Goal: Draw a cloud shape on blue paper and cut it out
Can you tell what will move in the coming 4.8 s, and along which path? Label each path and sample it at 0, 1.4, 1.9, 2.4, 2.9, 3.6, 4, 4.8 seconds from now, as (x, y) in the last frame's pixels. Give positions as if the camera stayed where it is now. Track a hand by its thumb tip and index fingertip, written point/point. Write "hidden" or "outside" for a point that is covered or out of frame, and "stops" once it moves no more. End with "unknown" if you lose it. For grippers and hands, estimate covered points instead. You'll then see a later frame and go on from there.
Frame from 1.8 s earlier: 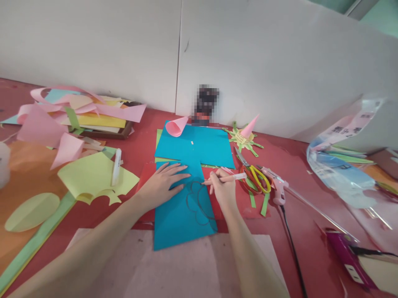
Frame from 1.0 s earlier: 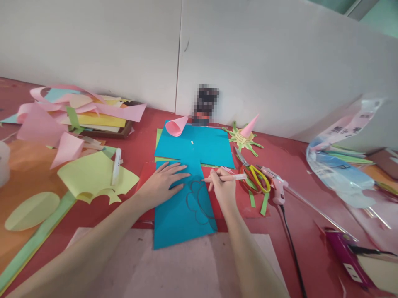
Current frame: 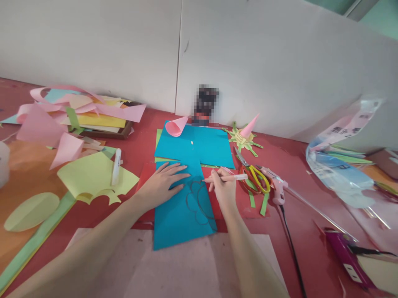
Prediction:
pink marker pen: (225, 178) (226, 178) (227, 178) (229, 179) (237, 179) (223, 169) (219, 165) (219, 149)
right hand: (213, 170)/(217, 182) (215, 169)/(217, 180) (216, 169)/(218, 179) (217, 167)/(218, 177) (227, 166)/(223, 171) (228, 167)/(223, 159) (228, 167)/(224, 163) (225, 164)/(214, 170)

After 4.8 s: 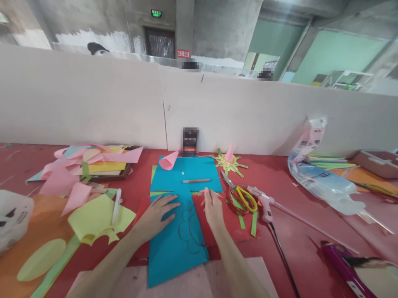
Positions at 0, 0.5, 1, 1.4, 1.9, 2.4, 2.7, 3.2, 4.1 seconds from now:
folded blue paper with cloud drawing: (176, 234) (176, 234) (176, 234) (176, 234) (176, 234) (178, 225) (176, 229) (176, 229) (179, 222)
left hand: (174, 215)/(181, 204) (174, 214)/(181, 204) (174, 215)/(181, 205) (174, 214)/(182, 204) (174, 215)/(181, 204) (173, 210)/(176, 193) (172, 211)/(176, 195) (173, 211)/(177, 200) (172, 207)/(172, 189)
right hand: (208, 190)/(201, 196) (203, 195)/(199, 203) (202, 196)/(198, 204) (201, 197)/(199, 199) (195, 200)/(192, 205) (197, 197)/(195, 200) (196, 199)/(193, 201) (195, 200)/(193, 201) (198, 196)/(197, 198)

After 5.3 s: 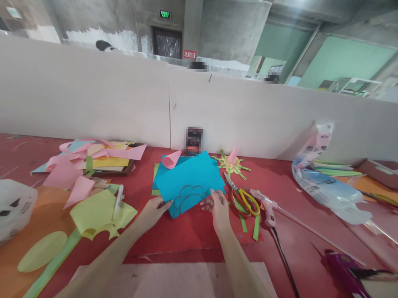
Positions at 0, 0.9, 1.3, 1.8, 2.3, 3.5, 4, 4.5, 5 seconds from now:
folded blue paper with cloud drawing: (188, 183) (188, 184) (188, 184) (188, 183) (188, 184) hidden (205, 233) (196, 195) (193, 182)
left hand: (173, 201)/(167, 210) (174, 203)/(173, 210) (174, 202)/(174, 207) (174, 203)/(172, 208) (173, 202)/(172, 210) (167, 198)/(168, 201) (170, 203)/(173, 203) (171, 201)/(172, 196) (170, 198)/(171, 203)
right hand: (213, 190)/(215, 193) (212, 193)/(214, 198) (235, 199)/(235, 192) (241, 202)/(247, 196) (223, 191)/(220, 193) unknown

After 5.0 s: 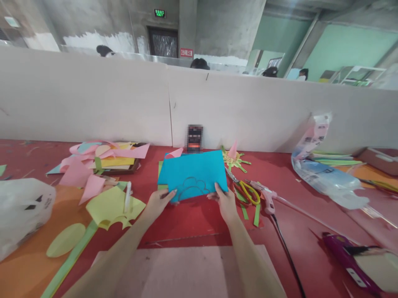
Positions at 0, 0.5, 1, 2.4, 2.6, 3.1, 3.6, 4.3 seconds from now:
folded blue paper with cloud drawing: (195, 175) (200, 171) (208, 170) (209, 169) (208, 168) (205, 164) (192, 139) (203, 141)
scissors with red and yellow handles: hidden hidden hidden (242, 191) (241, 190) (241, 188) (231, 177) (231, 185)
left hand: (175, 191)/(176, 196) (183, 201)/(182, 191) (183, 197)/(181, 187) (199, 177)/(197, 178) (199, 177)/(197, 179) (196, 174)/(194, 175) (184, 155)/(184, 153) (193, 155)/(190, 152)
right hand: (217, 185)/(216, 186) (218, 184)/(217, 185) (224, 183)/(223, 183) (241, 195)/(246, 190) (241, 194)/(247, 190) (243, 193)/(245, 186) (223, 185)/(226, 181) (234, 182)/(222, 190)

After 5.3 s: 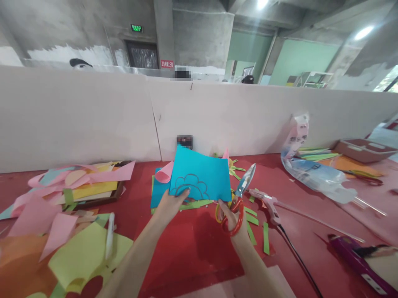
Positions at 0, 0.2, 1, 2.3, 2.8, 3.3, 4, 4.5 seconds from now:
folded blue paper with cloud drawing: (201, 176) (201, 177) (176, 157) (162, 157) (130, 160) (146, 157) (184, 163) (183, 163)
scissors with red and yellow handles: (237, 199) (237, 199) (224, 200) (212, 214) (212, 213) (218, 212) (212, 213) (212, 213)
right hand: (220, 200)/(223, 211) (220, 198)/(224, 209) (217, 204)/(218, 209) (201, 213)/(208, 217) (206, 209)/(209, 216) (208, 210)/(209, 221) (203, 213)/(205, 221) (203, 212)/(204, 219)

